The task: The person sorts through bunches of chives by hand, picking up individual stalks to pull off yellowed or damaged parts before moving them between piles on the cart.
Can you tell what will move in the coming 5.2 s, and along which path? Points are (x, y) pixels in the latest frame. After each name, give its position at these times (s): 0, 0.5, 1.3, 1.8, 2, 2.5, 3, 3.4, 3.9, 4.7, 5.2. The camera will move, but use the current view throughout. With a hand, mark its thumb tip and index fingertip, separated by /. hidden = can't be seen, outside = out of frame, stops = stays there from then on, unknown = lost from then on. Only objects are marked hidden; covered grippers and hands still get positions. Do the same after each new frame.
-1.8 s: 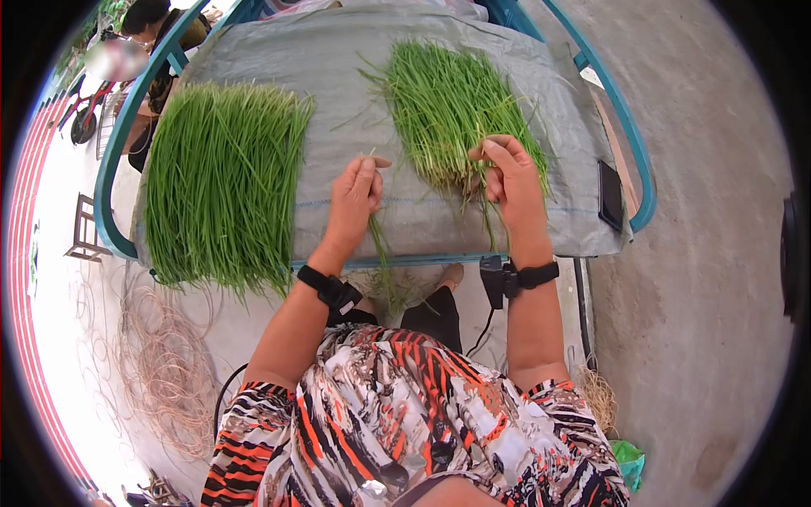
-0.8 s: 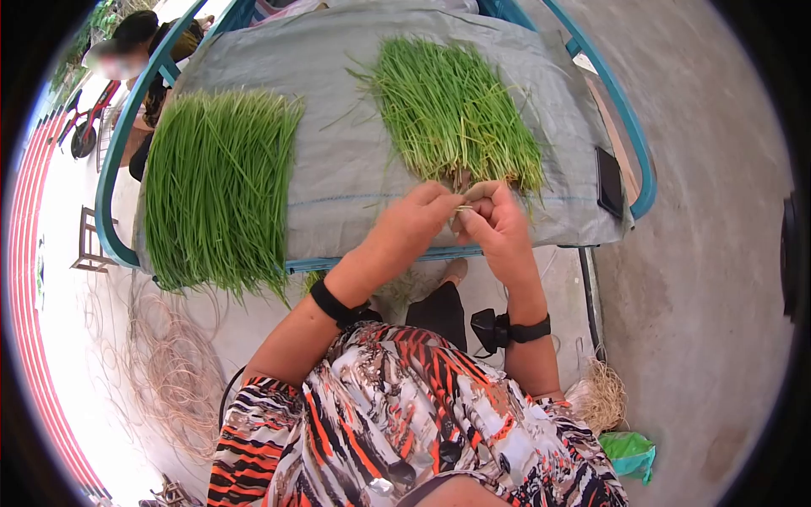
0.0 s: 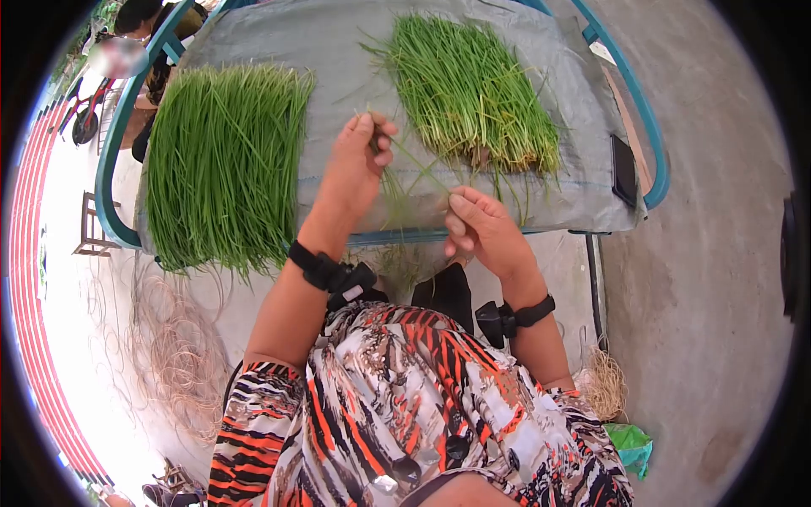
small bunch of chives: (389, 184) (377, 182) (375, 182) (372, 188) (374, 189) (376, 192) (408, 206) (414, 206) (393, 192) (394, 221) (363, 165)
single chive stalk: (413, 160) (398, 179) (393, 195) hidden hidden hidden hidden hidden hidden hidden hidden
single chive stalk: hidden hidden hidden hidden hidden (516, 129) (515, 153) (501, 180) (481, 159) (478, 189) (410, 167)
left hand: (365, 115)/(379, 120) (350, 118)/(359, 119) (351, 118)/(363, 120) (354, 121)/(367, 123) (356, 121)/(369, 124) (359, 120)/(375, 121) (488, 165)/(504, 148) (485, 191)/(512, 172) (465, 176)/(486, 151) (490, 195)/(494, 193) (335, 108)/(350, 108)
right hand: (457, 198)/(441, 209) (447, 231)/(427, 225) (464, 232)/(460, 221) (481, 140)/(492, 143) (496, 139)/(496, 144) (548, 155)/(542, 153) (547, 185)/(546, 183) (541, 198)/(539, 185) (505, 228)/(509, 204) (497, 200)/(495, 174) (474, 222)/(458, 232)

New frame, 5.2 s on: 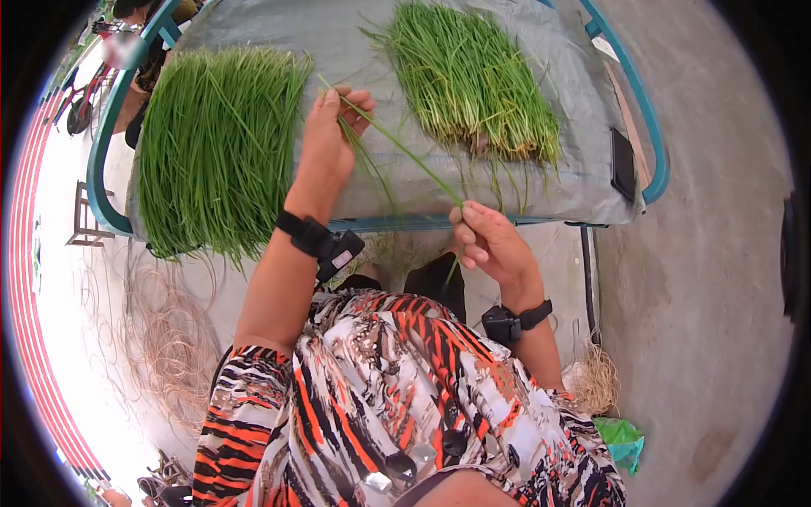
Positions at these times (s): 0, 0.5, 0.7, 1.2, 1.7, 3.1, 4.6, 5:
small bunch of chives: (357, 148) (371, 161) (374, 167) (369, 170) (372, 177) (398, 220) (373, 162) (370, 168)
single chive stalk: (405, 151) (407, 189) hidden hidden hidden hidden hidden hidden
left hand: (331, 90)/(346, 90) (328, 97)/(339, 100) (330, 98)/(340, 101) (331, 97)/(344, 102) (353, 96)/(370, 105) (467, 211)/(490, 189) (338, 95)/(352, 96) (343, 96)/(363, 95)
right hand: (470, 208)/(454, 218) (465, 248)/(452, 253) (460, 260)/(446, 262) (454, 266)/(445, 268) (498, 142)/(505, 143) (523, 203)/(522, 188) (475, 247)/(469, 240) (483, 146)/(489, 136)

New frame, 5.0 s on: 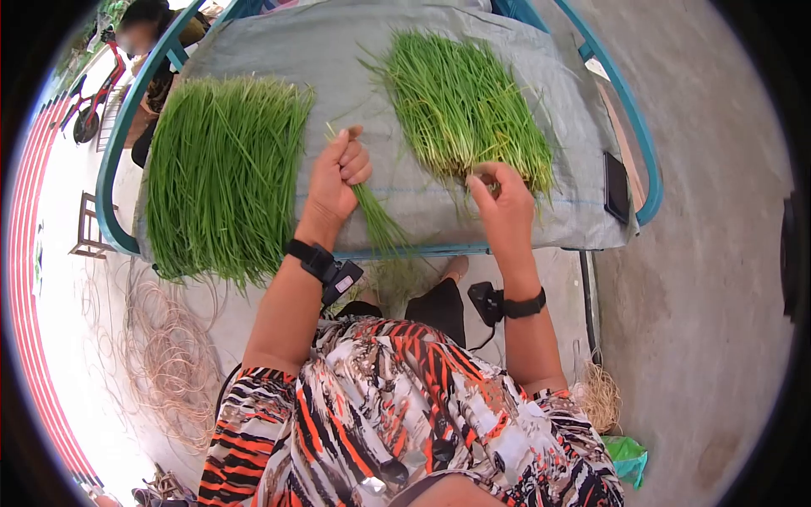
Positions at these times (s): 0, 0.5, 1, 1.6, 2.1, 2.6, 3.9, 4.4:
small bunch of chives: (369, 203) (368, 201) (389, 233) (398, 253) (407, 244) (404, 241) (370, 238) (363, 206)
single chive stalk: hidden (444, 131) (436, 162) (400, 149) (384, 144) (388, 138) hidden (393, 178)
left hand: (343, 133)/(361, 131) (344, 132)/(365, 128) (442, 170)/(449, 172) (451, 184)/(452, 188) (426, 166)/(426, 173) (428, 166)/(431, 173) (455, 241)/(477, 221) (336, 119)/(352, 121)
right hand: (475, 181)/(481, 171) (478, 154)/(477, 152) (486, 186)/(478, 186) (462, 200)/(460, 195) (483, 208)/(478, 207) (472, 248)/(467, 248) (470, 221)/(476, 193) (453, 244)/(436, 246)

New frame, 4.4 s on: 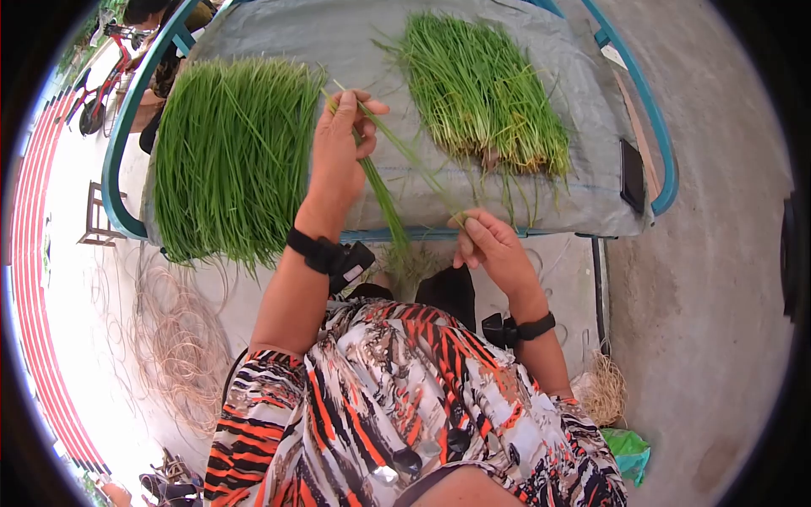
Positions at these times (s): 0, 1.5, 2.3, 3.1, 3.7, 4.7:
small bunch of chives: (376, 184) (388, 188) (388, 192) (414, 224) (430, 266) (420, 273)
left hand: (349, 94)/(365, 97) (365, 105)/(380, 116) (381, 109)/(387, 119) (486, 215)/(490, 210) (450, 164)/(458, 182) (441, 189)/(453, 203)
right hand: (469, 225)/(452, 226) (494, 169)/(496, 167) (525, 129)/(518, 131) (514, 209)/(509, 214) (508, 161)/(508, 151) (505, 165)/(510, 162)

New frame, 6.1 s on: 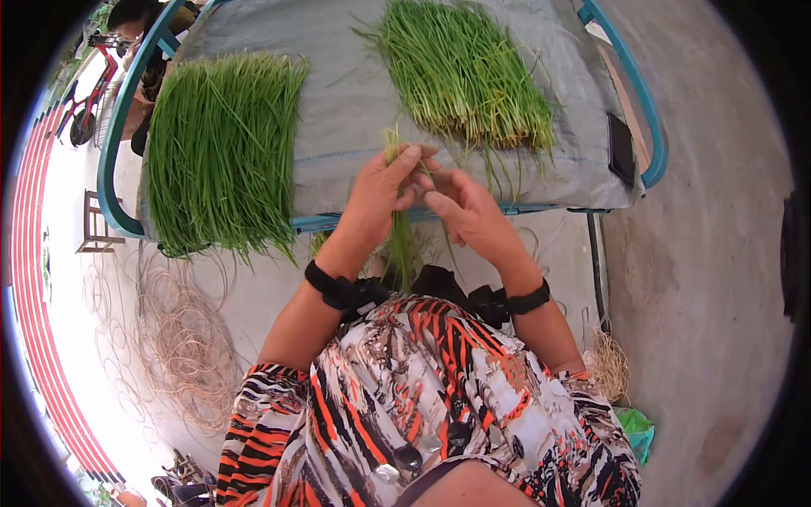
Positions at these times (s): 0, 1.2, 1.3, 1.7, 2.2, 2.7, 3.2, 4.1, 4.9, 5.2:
small bunch of chives: (400, 226) (378, 175) (376, 173) (372, 172) (368, 169) (373, 169) (389, 167) (393, 167) (387, 171) (376, 190)
single chive stalk: (428, 177) (416, 164) (413, 163) (415, 167) (413, 165) (410, 151) (426, 143) (430, 142) hidden hidden
left hand: (413, 146)/(431, 150) (365, 101)/(383, 102) (363, 101)/(382, 102) (355, 101)/(375, 100) (345, 102)/(364, 100) (356, 101)/(372, 98) (375, 98)/(391, 98) (380, 97)/(397, 97) (378, 99)/(397, 98) (350, 99)/(368, 97)
right hand: (439, 188)/(430, 189) (468, 224)/(448, 227) (466, 220)/(447, 225) (462, 224)/(452, 223) (465, 232)/(451, 233) (441, 230)/(435, 231) (431, 204)/(428, 201) (440, 209)/(434, 212) (515, 235)/(512, 228) (583, 157)/(583, 157)

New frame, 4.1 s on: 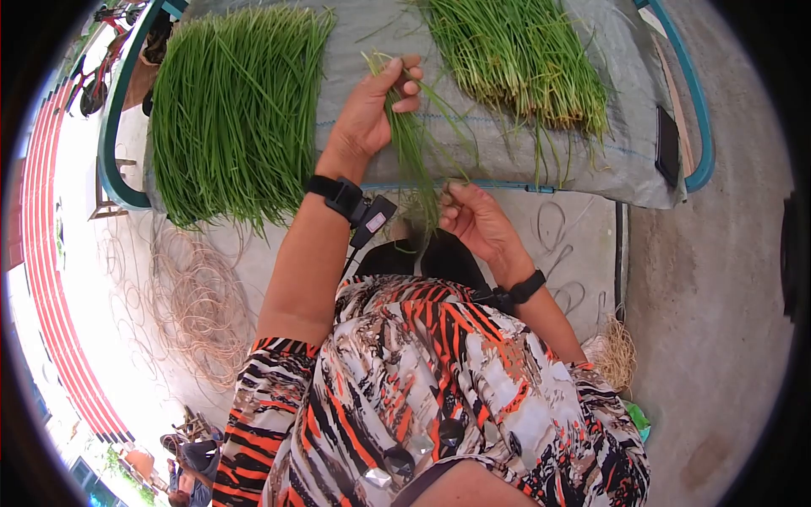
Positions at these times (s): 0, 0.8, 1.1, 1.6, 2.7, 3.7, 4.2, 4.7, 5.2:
small bunch of chives: (407, 137) (399, 143) (385, 163) (381, 165) (514, 207) (446, 227) (397, 165) (359, 126) (373, 141)
single chive stalk: hidden hidden hidden (630, 90) (620, 194) (504, 177) (443, 137) (430, 118) (406, 122)
left hand: (394, 60)/(414, 60) (391, 62)/(413, 62) (358, 61)/(379, 60) (345, 62)/(366, 59) (612, 204)/(619, 179) (507, 115)/(530, 130) (352, 56)/(373, 60) (299, 49)/(305, 49) (375, 49)/(389, 58)
right hand: (457, 185)/(450, 188) (536, 223)/(535, 215) (621, 148)/(621, 148) (627, 142)/(624, 146) (650, 216)/(638, 232) (522, 154)/(501, 188) (511, 206)/(499, 232) (565, 222)/(547, 237) (571, 193)/(553, 193)

